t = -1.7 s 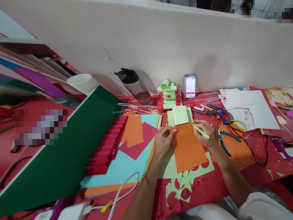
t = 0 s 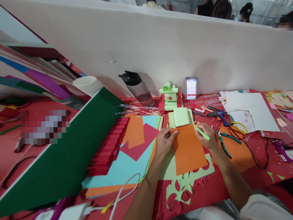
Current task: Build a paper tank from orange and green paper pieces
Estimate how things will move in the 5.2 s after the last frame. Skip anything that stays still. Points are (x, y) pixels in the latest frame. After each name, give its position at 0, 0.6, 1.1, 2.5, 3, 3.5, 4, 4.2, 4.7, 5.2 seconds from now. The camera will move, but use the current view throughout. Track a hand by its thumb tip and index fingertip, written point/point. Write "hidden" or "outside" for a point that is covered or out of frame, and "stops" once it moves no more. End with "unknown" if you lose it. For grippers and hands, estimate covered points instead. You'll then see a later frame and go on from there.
light green pen: (202, 133) (201, 132) (201, 132) (208, 128) (208, 130) (199, 132) (199, 135) (202, 136) (209, 131) (207, 132)
thin wooden stick: (180, 126) (180, 127) (180, 127) (159, 128) (160, 135) (160, 147) stops
left hand: (177, 131)/(176, 133) (177, 131)/(176, 133) (177, 131)/(176, 133) (164, 132)/(166, 131) (169, 131)/(172, 128) (182, 136)/(185, 134) (185, 139)/(186, 138) (186, 141)/(186, 141) (181, 134)/(181, 132) (179, 134)/(179, 135)
right hand: (196, 129)/(194, 127) (196, 130)/(194, 127) (196, 129)/(194, 127) (202, 124)/(199, 121) (198, 129)/(200, 129) (193, 133)/(191, 133) (191, 138)/(189, 138) (191, 140)/(189, 140) (201, 130)/(197, 129) (198, 135)/(195, 125)

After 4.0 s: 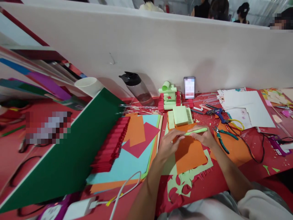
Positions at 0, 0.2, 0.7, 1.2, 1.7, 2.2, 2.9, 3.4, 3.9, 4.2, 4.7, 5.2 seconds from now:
orange paper sheet: (190, 150) (190, 150) (191, 146) (193, 146) (186, 124) (192, 125) (170, 87) (170, 88) (168, 85) (161, 79) (140, 72) (146, 74)
light green pen: (197, 131) (200, 132) (207, 128) (204, 129) (202, 129) (200, 130) stops
scissors with yellow and orange handles: (233, 125) (233, 125) (233, 125) (233, 125) (233, 125) (233, 125) (231, 123) (230, 123) (243, 119) (216, 122) (189, 118) (185, 115)
left hand: (184, 136)/(185, 135) (185, 137)/(185, 137) (180, 132)/(180, 129) (178, 131)/(178, 133) (165, 125)/(158, 121) (185, 119)/(178, 123) (175, 103)/(171, 97) (174, 103)/(170, 98) (174, 102)/(173, 105) (172, 100)/(169, 101) (159, 95)/(156, 96) (162, 95)/(160, 95)
right hand: (189, 134)/(188, 135) (190, 136)/(187, 136) (199, 127)/(195, 126) (197, 132)/(194, 122) (203, 120)/(202, 114) (201, 107)/(200, 102) (233, 124)/(230, 121) (232, 128)/(229, 120) (248, 124)/(243, 113) (214, 129)/(211, 116) (184, 124)/(181, 119) (182, 121)/(179, 117)

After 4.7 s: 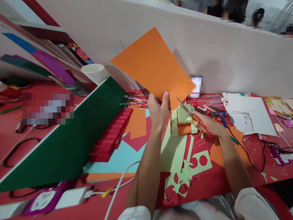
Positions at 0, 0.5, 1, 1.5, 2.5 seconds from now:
orange paper sheet: (154, 66) (159, 69) (160, 69) (160, 70) (173, 77)
scissors with yellow and orange handles: (195, 117) (190, 113) (191, 113) (191, 114) (220, 111)
left hand: (168, 91)/(163, 92) (171, 92)/(167, 92) (171, 93)/(167, 92) (170, 93)/(167, 92) (179, 98)/(175, 95)
right hand: (190, 123)/(186, 117) (187, 120)/(183, 115) (187, 120)/(184, 117) (189, 121)/(185, 117) (209, 113)/(213, 113)

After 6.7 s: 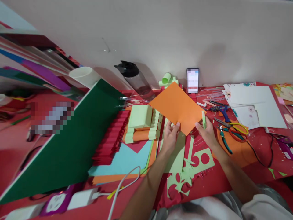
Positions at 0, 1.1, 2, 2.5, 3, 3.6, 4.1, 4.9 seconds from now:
orange paper sheet: (178, 107) hidden (184, 132) stops
light green pen: (204, 119) (204, 113) (201, 116) (184, 117) (190, 114) (187, 121) (185, 124) (187, 111)
right hand: (196, 122)/(195, 120) (206, 115)/(204, 115) (200, 118)/(205, 112) (186, 111)/(184, 111) (185, 114)/(185, 113) (188, 121)/(184, 121) (187, 121)/(183, 124) (181, 110)/(180, 112)

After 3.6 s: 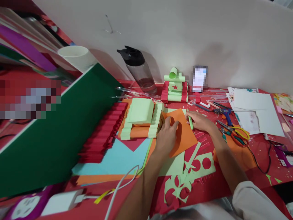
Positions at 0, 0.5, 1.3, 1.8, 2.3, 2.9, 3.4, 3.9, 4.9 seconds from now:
light green pen: (190, 122) (189, 124) (193, 111) (194, 111) (193, 111) (193, 110) (193, 110) (194, 110) (191, 112)
left hand: (169, 132)/(177, 124) (169, 132)/(177, 123) (169, 133)/(181, 125) (169, 133)/(183, 126) (170, 133)/(182, 126) (171, 133)/(182, 125) (170, 132)/(182, 126) (168, 130)/(179, 122) (169, 131)/(179, 122)
right hand: (190, 122)/(187, 121) (190, 121)/(185, 124) (186, 109)/(183, 111) (188, 111)/(187, 112) (188, 111)/(186, 112) (187, 111)/(187, 113) (188, 111)/(188, 115) (190, 110)/(189, 110) (188, 111)/(187, 114)

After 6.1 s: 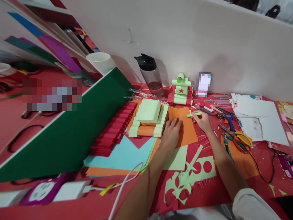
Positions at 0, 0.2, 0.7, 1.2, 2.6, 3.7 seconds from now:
light green pen: (194, 114) (194, 115) (194, 116) (194, 117) (196, 120) (197, 123)
left hand: (171, 132)/(181, 121) (171, 132)/(181, 121) (171, 132)/(180, 121) (171, 132)/(180, 121) (179, 126)/(181, 120) (182, 126)/(182, 120)
right hand: (193, 113)/(192, 114) (192, 114)/(192, 116) (193, 114)/(193, 116) (193, 115)/(193, 118) (194, 119)/(194, 121) (196, 122)/(196, 124)

